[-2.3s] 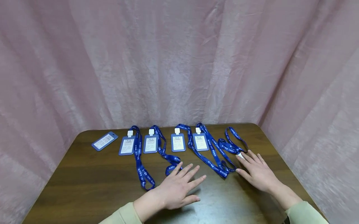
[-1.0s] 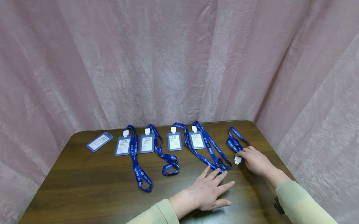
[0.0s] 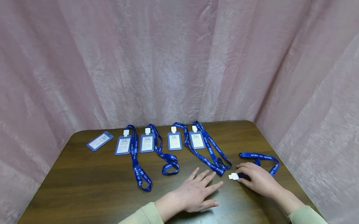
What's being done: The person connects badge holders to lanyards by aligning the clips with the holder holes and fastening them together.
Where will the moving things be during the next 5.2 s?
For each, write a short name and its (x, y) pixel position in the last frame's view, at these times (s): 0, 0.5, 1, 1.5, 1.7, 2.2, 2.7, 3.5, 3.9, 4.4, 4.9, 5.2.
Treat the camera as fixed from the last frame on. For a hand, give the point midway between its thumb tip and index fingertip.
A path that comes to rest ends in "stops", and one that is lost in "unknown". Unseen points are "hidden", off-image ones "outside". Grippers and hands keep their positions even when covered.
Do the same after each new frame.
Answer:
blue lanyard with white clip: (257, 163) (257, 174) (252, 180) (238, 182) (236, 182) (233, 183) (233, 183) (234, 183) (233, 183) (237, 182) (240, 181) (242, 180)
blue badge holder with white card: (100, 141) (100, 141) (100, 141) (100, 141) (100, 141) (100, 140) (101, 142) (98, 164) (106, 179) (126, 198) (153, 204) (167, 197)
right hand: (233, 176) (226, 190) (204, 196) (188, 192) (184, 191) (178, 191) (178, 191) (179, 191) (180, 190) (187, 190) (193, 189) (197, 189)

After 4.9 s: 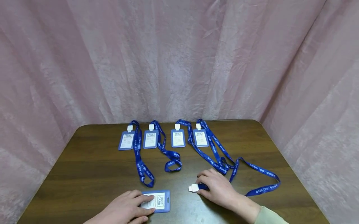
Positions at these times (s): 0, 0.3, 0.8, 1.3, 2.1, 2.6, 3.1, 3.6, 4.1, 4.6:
blue badge holder with white card: (154, 202) (169, 195) (178, 190) (178, 191) (178, 195) (179, 196) stops
left hand: (151, 213) (167, 206) (176, 196) (173, 190) (173, 193) (175, 195) stops
right hand: (195, 188) (199, 187) (204, 187) (204, 186) (203, 188) (203, 190) (201, 192) stops

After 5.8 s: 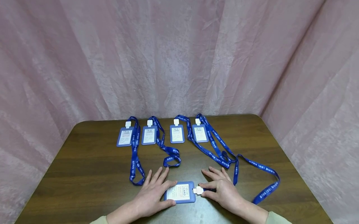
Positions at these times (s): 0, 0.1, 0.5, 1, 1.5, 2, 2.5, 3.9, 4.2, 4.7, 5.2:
blue lanyard with white clip: (246, 182) (246, 181) (245, 182) (246, 183) (245, 184) (245, 184) (240, 186) (177, 190) (158, 189) (145, 183) (134, 179)
blue badge holder with white card: hidden hidden hidden (178, 193) (178, 193) (172, 201) (165, 209) (100, 197) (91, 192) (79, 188) (71, 184)
right hand: (198, 189) (198, 189) (197, 190) (196, 189) (196, 190) (195, 193) (202, 195) (190, 192) (182, 195) (172, 199) (169, 199)

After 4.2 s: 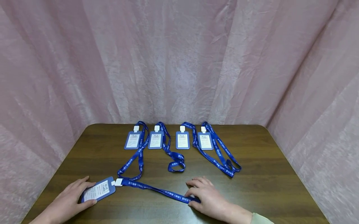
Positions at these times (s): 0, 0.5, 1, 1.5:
blue lanyard with white clip: (162, 192) (150, 186) (139, 181) (131, 169)
blue badge holder with white card: (98, 190) (87, 186) (80, 182) (89, 168)
left hand: (97, 193) (86, 189) (77, 186) (85, 173)
right hand: (185, 200) (175, 202) (172, 202) (176, 190)

